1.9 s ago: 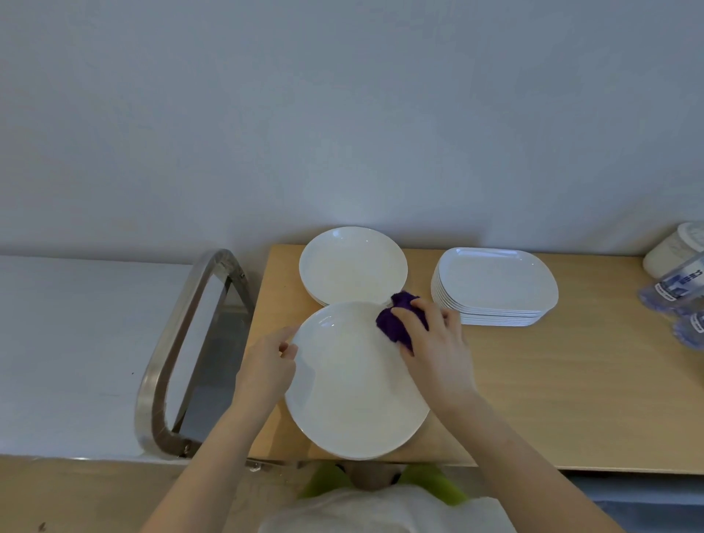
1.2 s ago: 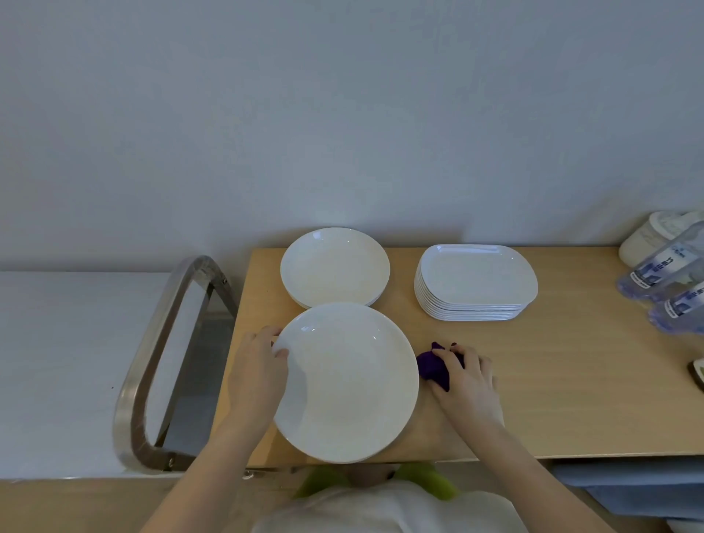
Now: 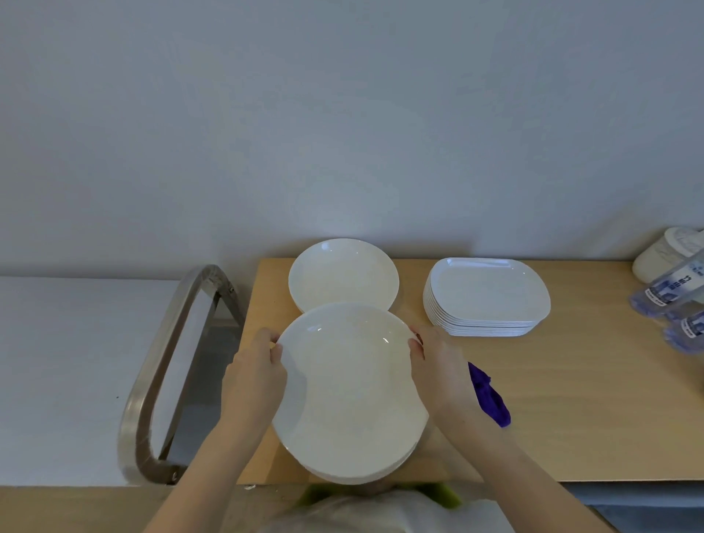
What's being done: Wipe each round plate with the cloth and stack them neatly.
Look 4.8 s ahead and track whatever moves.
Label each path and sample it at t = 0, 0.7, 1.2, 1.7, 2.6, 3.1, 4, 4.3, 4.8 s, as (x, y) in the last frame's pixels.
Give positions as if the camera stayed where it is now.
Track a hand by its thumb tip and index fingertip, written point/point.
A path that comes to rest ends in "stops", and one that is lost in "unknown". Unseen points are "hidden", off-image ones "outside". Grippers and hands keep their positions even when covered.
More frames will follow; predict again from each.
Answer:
purple cloth: (488, 397) (488, 397) (488, 397) (488, 397) (488, 397) (488, 397) (488, 397) (444, 389) (451, 344)
round white plate: (350, 389) (344, 298) (343, 281) stops
left hand: (274, 340)/(278, 334) (274, 285)/(282, 291) (277, 275)/(285, 277) (285, 274)/(285, 273) (286, 271)/(289, 277) (293, 282)/(290, 275) (315, 340)/(318, 320) (293, 358)/(298, 338) (288, 363)/(297, 348)
right hand: (418, 339)/(409, 348) (376, 283)/(378, 259) (347, 325)/(344, 311) (350, 319)/(344, 307) (350, 297)/(348, 279) (352, 300)/(351, 278) (438, 358)/(434, 338) (437, 387)/(453, 360) (452, 328)/(447, 318)

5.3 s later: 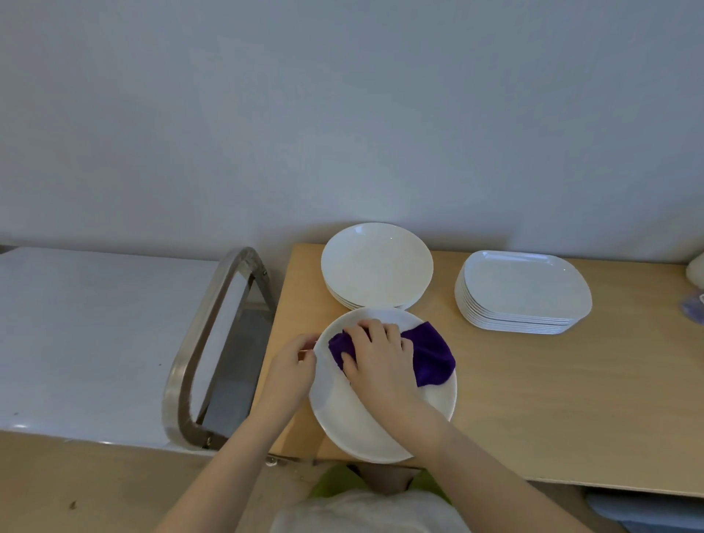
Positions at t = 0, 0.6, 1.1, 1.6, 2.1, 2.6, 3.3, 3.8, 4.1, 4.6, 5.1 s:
purple cloth: (418, 354) (406, 359) (370, 321) (401, 339) (402, 371) (416, 367) (397, 320) (429, 369) (481, 382) (479, 412) (479, 412)
left hand: (321, 346)/(331, 333) (326, 348)/(327, 330) (320, 354)/(325, 329) (320, 352)/(324, 333) (314, 354)/(327, 337) (321, 361)/(327, 338) (318, 356)/(325, 335) (328, 357)/(332, 342) (314, 349)/(320, 336) (316, 351)/(315, 341) (315, 347)/(315, 340)
right hand: (347, 342)/(350, 324) (382, 392)/(380, 367) (335, 337)/(332, 318) (388, 334)/(379, 317) (337, 389)/(331, 372) (400, 398)/(381, 381) (386, 349)/(374, 325) (428, 361)/(413, 337) (481, 370)/(471, 344) (439, 358)/(446, 343) (443, 360)/(448, 353)

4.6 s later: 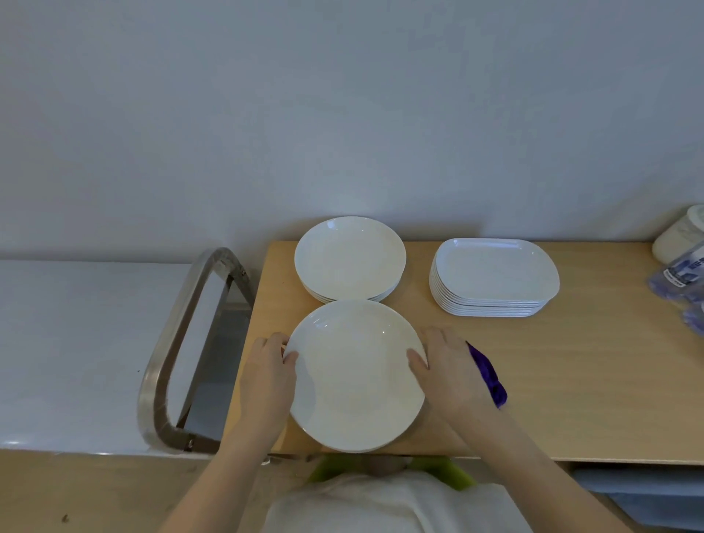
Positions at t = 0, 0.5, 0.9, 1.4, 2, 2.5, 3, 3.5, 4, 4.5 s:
round white plate: (355, 376) (356, 376) (353, 353) (353, 292) (347, 264) (346, 259) stops
left hand: (291, 347)/(290, 337) (289, 343)/(289, 336) (282, 323)/(282, 315) (289, 274)/(289, 267) (289, 254)/(290, 255) (289, 245)/(290, 250) (299, 259)/(297, 243) (342, 289)/(345, 287) (340, 290)/(343, 289) (313, 301)/(319, 298)
right hand: (410, 346)/(418, 332) (416, 348)/(421, 341) (419, 320)/(417, 314) (387, 277)/(394, 256) (362, 310)/(347, 299) (355, 307)/(341, 294) (359, 294)/(343, 282) (357, 294)/(347, 288) (355, 292)/(347, 288) (435, 318)/(430, 301)

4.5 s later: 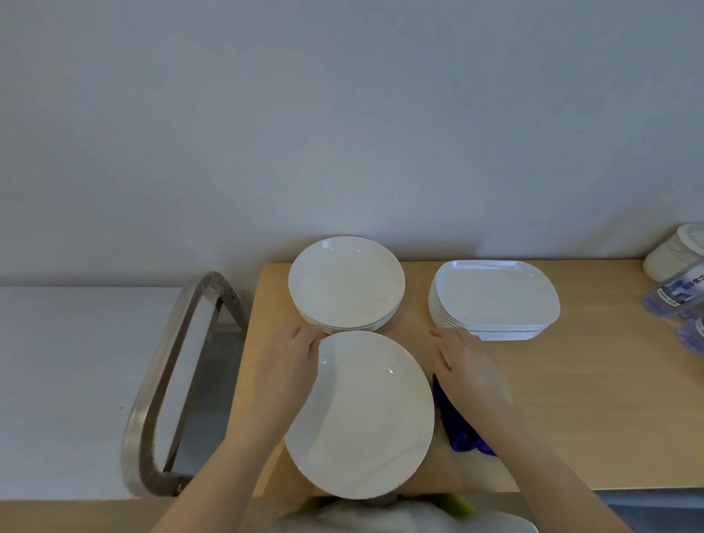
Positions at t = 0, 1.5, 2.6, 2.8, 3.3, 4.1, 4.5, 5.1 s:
purple cloth: (459, 428) (318, 414) (376, 383) (365, 408) (364, 435) (404, 352) (455, 399) (464, 416)
left hand: (311, 333)/(318, 329) (292, 382)/(297, 363) (288, 383)/(294, 364) (287, 384)/(293, 366) (294, 386)/(292, 363) (284, 387)/(290, 366) (297, 381)/(290, 364) (285, 384)/(287, 369)
right hand: (438, 348)/(433, 328) (316, 430)/(299, 405) (377, 390)/(366, 372) (355, 414)/(346, 387) (366, 450)/(345, 431) (418, 372)/(402, 344) (456, 387)/(449, 358) (397, 429)/(384, 412)

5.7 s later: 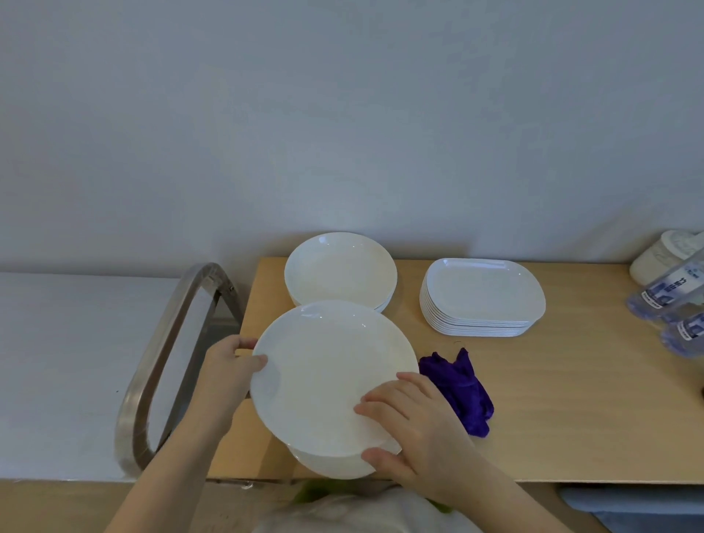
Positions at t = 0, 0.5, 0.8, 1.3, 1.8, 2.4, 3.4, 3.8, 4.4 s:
purple cloth: (460, 390) (460, 390) (460, 390) (460, 390) (460, 390) (460, 390) (442, 371) (445, 361) (346, 358)
round white plate: (334, 378) (336, 296) (338, 276) (339, 265) (341, 272) stops
left hand: (265, 354)/(267, 342) (272, 293)/(277, 280) (322, 273)/(326, 263) (330, 286)/(335, 284) (333, 300)/(339, 295) (339, 306)/(340, 297) (291, 370)/(288, 344) (288, 377)/(284, 355) (289, 376)/(287, 356)
right hand: (358, 439)/(357, 414) (358, 336)/(362, 337) (353, 311)/(360, 310) (349, 305)/(355, 303) (344, 308)/(345, 303) (346, 312)/(346, 306) (434, 415)/(440, 377) (445, 372)/(457, 338) (328, 378)/(320, 343)

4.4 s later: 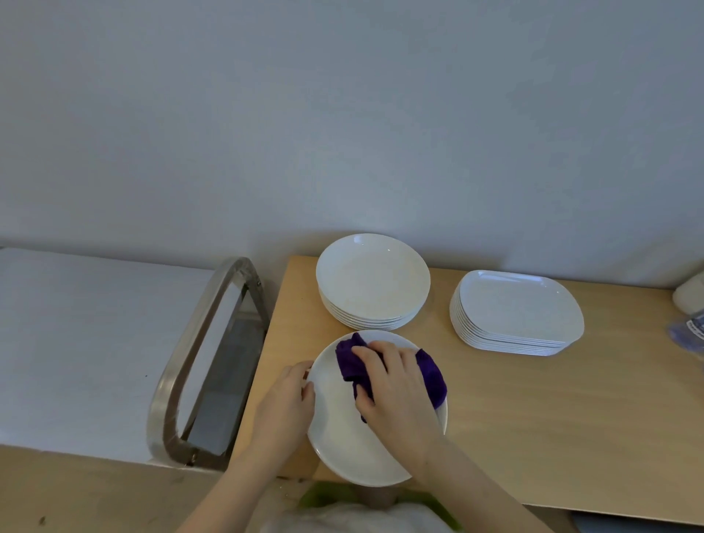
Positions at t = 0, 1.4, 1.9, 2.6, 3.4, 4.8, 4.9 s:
purple cloth: (391, 366) (396, 365) (394, 354) (405, 389) (384, 406) (406, 359) (410, 366)
left hand: (317, 376)/(316, 356) (318, 376)/(320, 365) (313, 373)/(317, 368) (313, 377)/(314, 371) (320, 370)/(325, 344) (316, 370)/(330, 350) (315, 370)/(330, 350)
right hand: (360, 382)/(353, 347) (343, 372)/(344, 359) (370, 375)/(371, 359) (379, 376)/(381, 360) (326, 435)/(323, 418) (404, 381)/(400, 360) (406, 387)/(406, 369)

